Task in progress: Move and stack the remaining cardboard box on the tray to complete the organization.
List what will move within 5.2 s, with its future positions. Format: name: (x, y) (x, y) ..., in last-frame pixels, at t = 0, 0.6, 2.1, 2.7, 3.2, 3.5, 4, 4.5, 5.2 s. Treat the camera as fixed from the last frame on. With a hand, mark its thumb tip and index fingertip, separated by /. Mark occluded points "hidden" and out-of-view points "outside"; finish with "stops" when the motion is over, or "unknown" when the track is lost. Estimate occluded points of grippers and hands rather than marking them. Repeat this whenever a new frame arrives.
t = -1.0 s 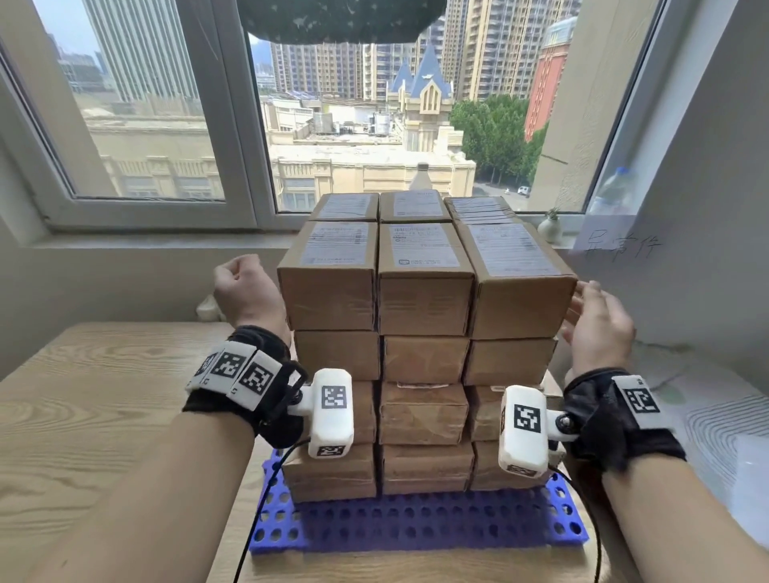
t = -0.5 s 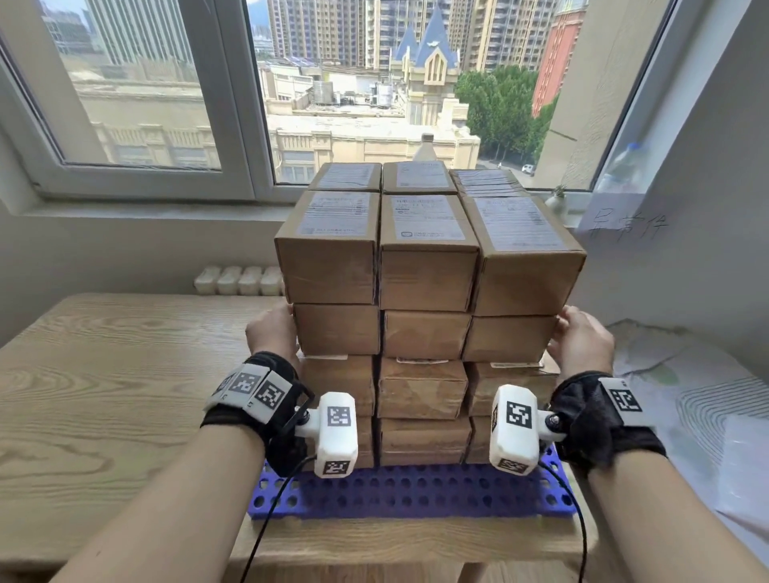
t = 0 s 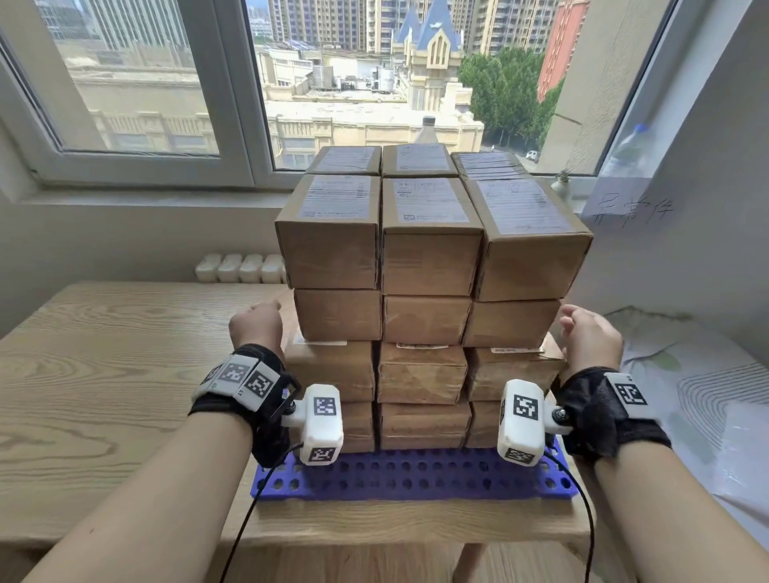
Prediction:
left hand: (280, 303)/(281, 310) (297, 318)/(289, 323) (264, 273)/(264, 280) (246, 195)/(255, 199) (268, 195)/(280, 193) (311, 198)/(315, 193) (306, 223)/(312, 219) (318, 243)/(327, 242) (313, 260)/(320, 267)
right hand: (570, 314)/(557, 307) (561, 332)/(549, 320) (600, 306)/(588, 295) (387, 149)/(367, 138) (305, 158)/(296, 153) (308, 164)/(310, 156) (295, 165)/(297, 159) (291, 172)/(293, 171) (292, 175)/(294, 173)

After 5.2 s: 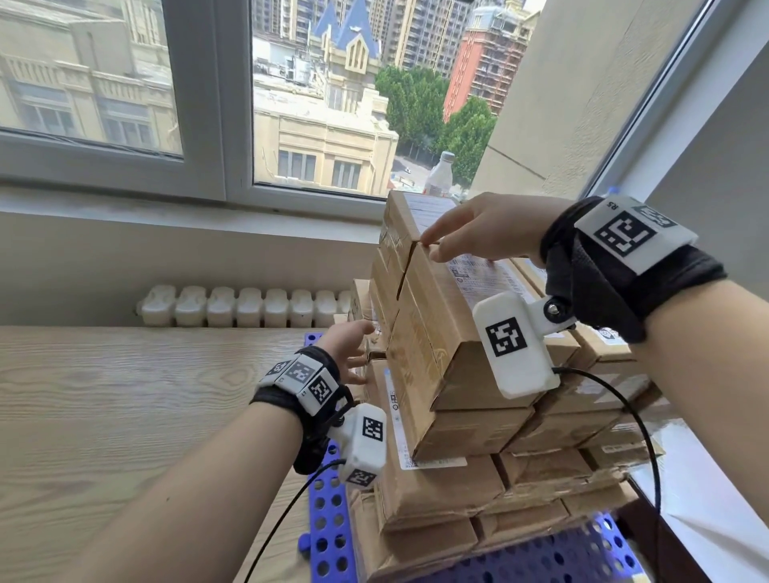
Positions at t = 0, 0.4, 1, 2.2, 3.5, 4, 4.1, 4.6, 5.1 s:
left hand: (371, 331)/(368, 333) (356, 363)/(344, 373) (358, 356)/(343, 368) (695, 249)/(657, 221) (682, 285)/(639, 264) (685, 285)/(638, 265) (692, 286)/(641, 265) (681, 285)/(637, 265) (662, 282)/(635, 261)
right hand: (426, 254)/(412, 244) (427, 252)/(412, 242) (426, 251)/(412, 241) (708, 270)/(676, 249) (618, 336)/(592, 318) (597, 351)/(574, 339) (590, 354)/(567, 343) (585, 373)/(566, 368) (568, 377)/(549, 380)

